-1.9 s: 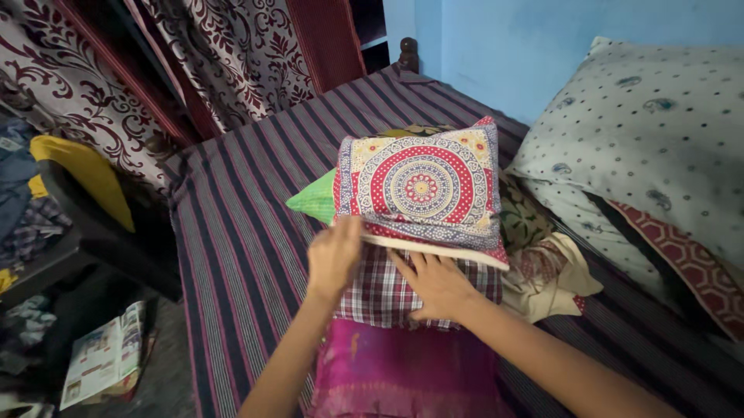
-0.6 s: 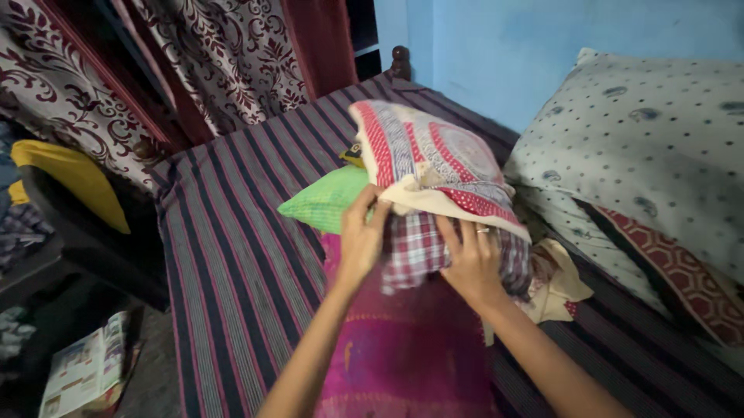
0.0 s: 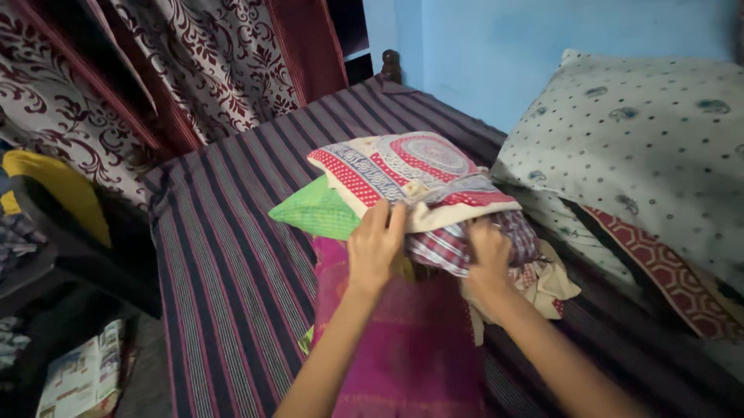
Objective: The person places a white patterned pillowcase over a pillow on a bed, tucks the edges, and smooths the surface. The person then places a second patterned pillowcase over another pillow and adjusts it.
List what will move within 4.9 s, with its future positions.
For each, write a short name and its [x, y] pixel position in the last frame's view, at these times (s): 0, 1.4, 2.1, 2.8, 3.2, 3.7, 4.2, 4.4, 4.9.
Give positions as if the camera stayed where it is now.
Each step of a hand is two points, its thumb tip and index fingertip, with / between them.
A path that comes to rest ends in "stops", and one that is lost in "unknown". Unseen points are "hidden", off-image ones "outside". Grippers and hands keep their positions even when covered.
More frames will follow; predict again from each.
red and cream mandala pillowcase: [413, 174] [379, 127] [393, 100] [403, 110] [400, 98] [426, 93] [437, 81] [446, 72] [477, 58]
maroon plaid pillow: [465, 242] [436, 169] [465, 206] [486, 205] [480, 204] [484, 198] [486, 199] [477, 199] [469, 190]
left hand: [398, 227]/[401, 207] [356, 149]/[348, 161] [407, 112]/[394, 114] [448, 115]/[450, 112] [431, 116]/[430, 110] [419, 145]/[421, 144] [427, 148]/[428, 156] [421, 142]/[420, 148] [436, 117]/[435, 125]
right hand: [464, 242]/[471, 224] [444, 171]/[453, 127] [448, 169]/[427, 111] [485, 149]/[496, 113] [482, 151]/[504, 107] [492, 143]/[528, 107] [482, 154]/[510, 90] [463, 161]/[486, 101] [498, 118]/[498, 102]

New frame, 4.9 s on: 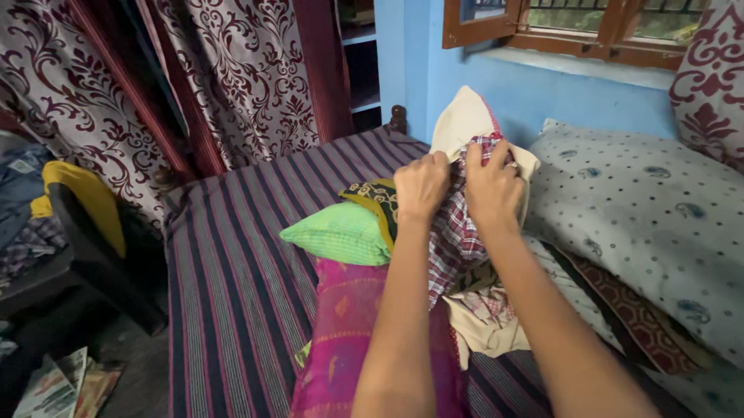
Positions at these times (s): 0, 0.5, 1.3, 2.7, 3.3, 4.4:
red and cream mandala pillowcase: [467, 123] [440, 118] [478, 139] [391, 190] [399, 194] [410, 182]
maroon plaid pillow: [459, 218] [451, 219] [481, 223] [420, 240] [425, 247] [461, 237]
left hand: [436, 162]/[435, 168] [415, 152]/[415, 160] [434, 188]/[425, 186] [354, 203]/[344, 215] [364, 197]/[354, 201] [392, 192]/[396, 177]
right hand: [482, 166]/[481, 154] [463, 166]/[469, 141] [522, 177]/[541, 151] [457, 179]/[483, 163] [382, 293]/[363, 237] [408, 236]/[400, 214]

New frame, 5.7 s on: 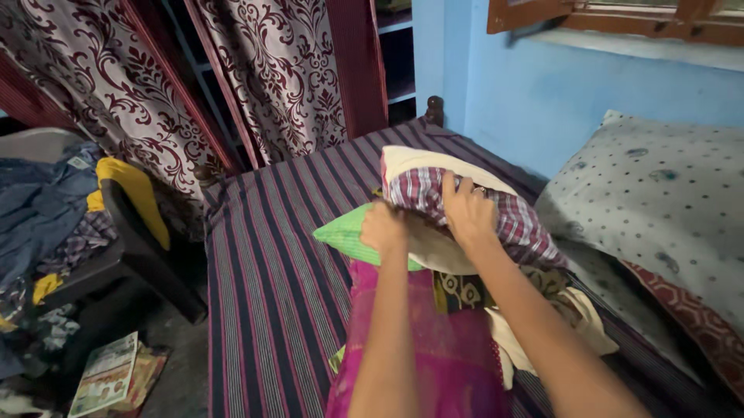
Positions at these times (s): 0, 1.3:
red and cream mandala pillowcase: [442, 166] [456, 204]
maroon plaid pillow: [482, 215] [452, 258]
left hand: [398, 212]/[386, 212] [414, 208]/[415, 200]
right hand: [454, 209]/[454, 174] [478, 228]/[507, 223]

